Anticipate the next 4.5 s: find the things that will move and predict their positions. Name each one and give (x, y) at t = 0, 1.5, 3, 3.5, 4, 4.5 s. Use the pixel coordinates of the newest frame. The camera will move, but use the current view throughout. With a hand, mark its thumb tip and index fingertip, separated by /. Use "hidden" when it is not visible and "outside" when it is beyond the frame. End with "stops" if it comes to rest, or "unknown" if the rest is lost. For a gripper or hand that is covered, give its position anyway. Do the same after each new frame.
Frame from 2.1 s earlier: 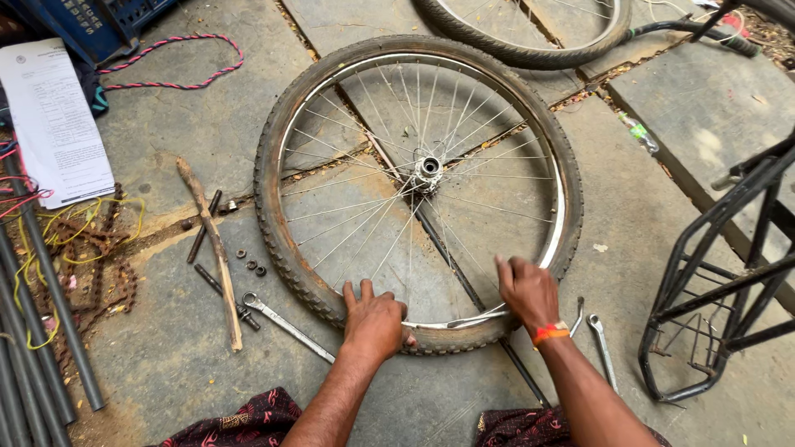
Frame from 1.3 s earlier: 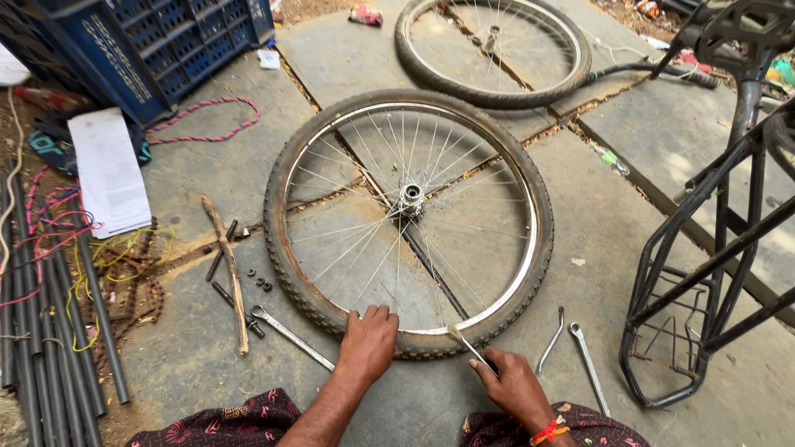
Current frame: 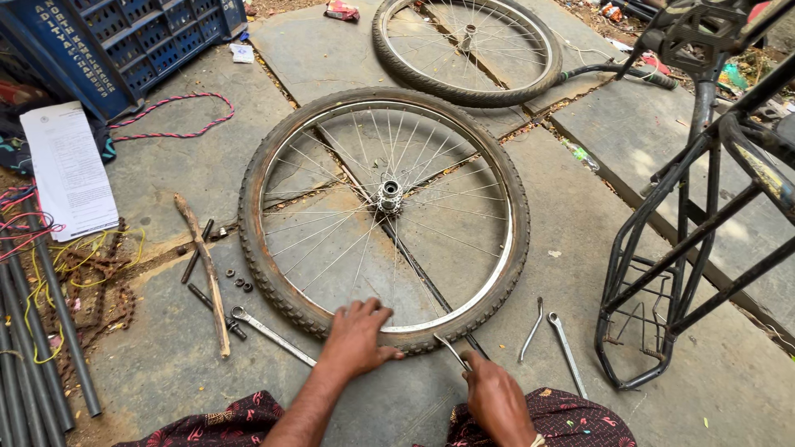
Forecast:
flat metal tire lever: (457, 356) (444, 339) (466, 348) (476, 355) (452, 345) (471, 284)
left hand: (401, 358)/(390, 311) (411, 351)/(401, 324) (408, 366)/(392, 327) stops
right hand: (471, 369)/(469, 357) (450, 340)/(455, 344) (474, 376)/(471, 366) (475, 367)/(473, 356) (467, 361)/(461, 348) (482, 267)/(487, 274)

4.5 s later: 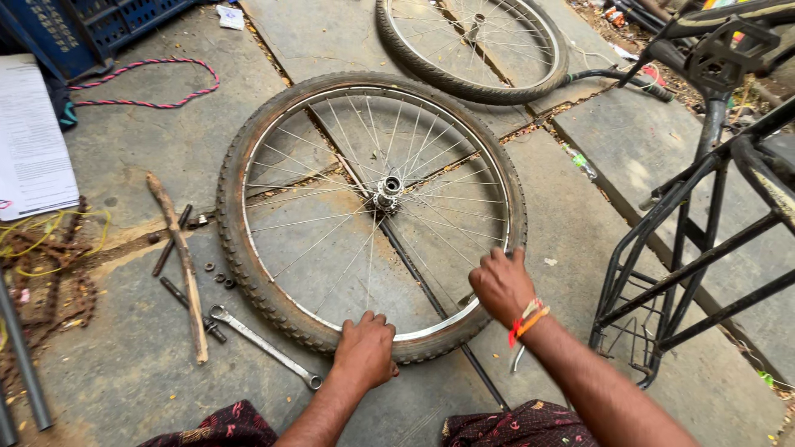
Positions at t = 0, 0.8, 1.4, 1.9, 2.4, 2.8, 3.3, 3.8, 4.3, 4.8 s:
flat metal tire lever: (470, 297) hidden hidden hidden (441, 318) (507, 339) (506, 330) (517, 340) (505, 360) (505, 360)
left hand: (394, 373)/(387, 341) (393, 379)/(385, 342) (396, 381)/(383, 348) (401, 373)/(387, 346) (404, 374)/(395, 309) (365, 344)/(358, 314) (307, 340)/(326, 322) (365, 369)/(373, 342) (323, 331)/(338, 307) (384, 359)/(391, 341)
right hand: (482, 280)/(487, 286) (490, 280)/(493, 274) (478, 264)/(489, 268) (442, 314)/(444, 302) (451, 313)/(452, 320) (503, 333)/(502, 324) (498, 338)/(500, 327) (503, 346)/(509, 331) (518, 329)/(521, 320) (430, 381)/(432, 320)

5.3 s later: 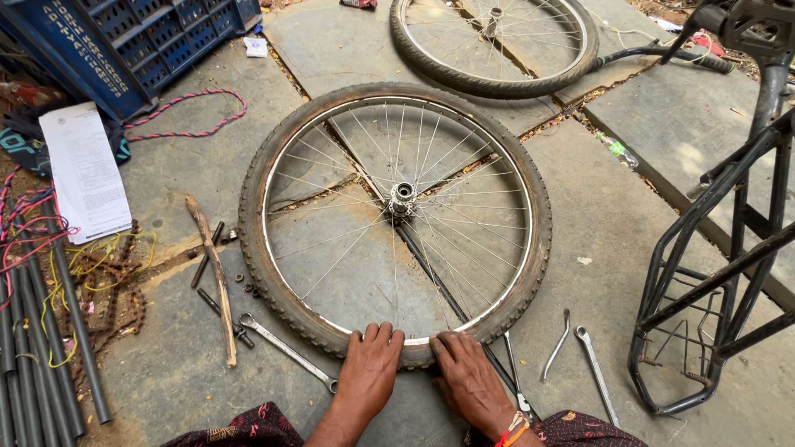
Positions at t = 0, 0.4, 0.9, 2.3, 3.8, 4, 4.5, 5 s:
left hand: (387, 358)/(394, 345) (398, 357)/(405, 339) (333, 356)/(340, 322) (377, 345)/(383, 336) (401, 355)/(402, 342) (408, 371)/(412, 343) (403, 337)/(407, 332) (414, 325)/(417, 321)
right hand: (436, 380)/(434, 337) (441, 376)/(439, 335) (461, 365)/(449, 321) (428, 357)/(425, 333) (440, 355)/(436, 337) (438, 357)/(435, 339) stops

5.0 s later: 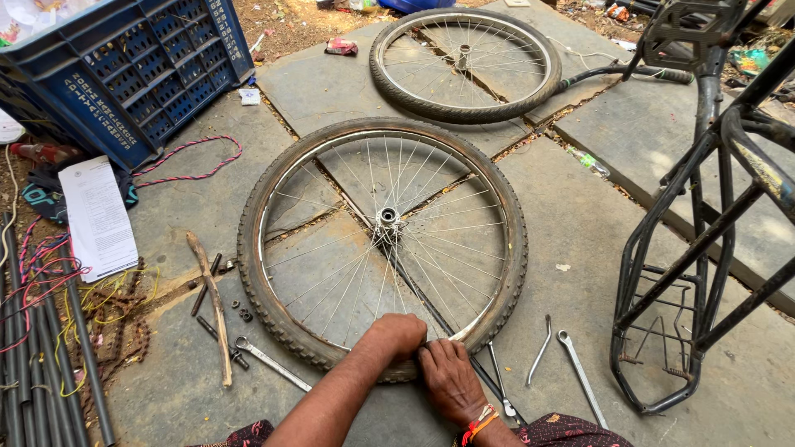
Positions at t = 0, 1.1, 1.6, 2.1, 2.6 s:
left hand: (410, 342)/(413, 338) (384, 373)/(392, 366) (391, 387)/(395, 369) (396, 377)/(398, 361) (401, 361)/(395, 362)
right hand: (426, 367)/(422, 353) (419, 371)/(413, 356) (415, 390)/(416, 365) (413, 377)/(409, 352) (410, 382)/(409, 342)

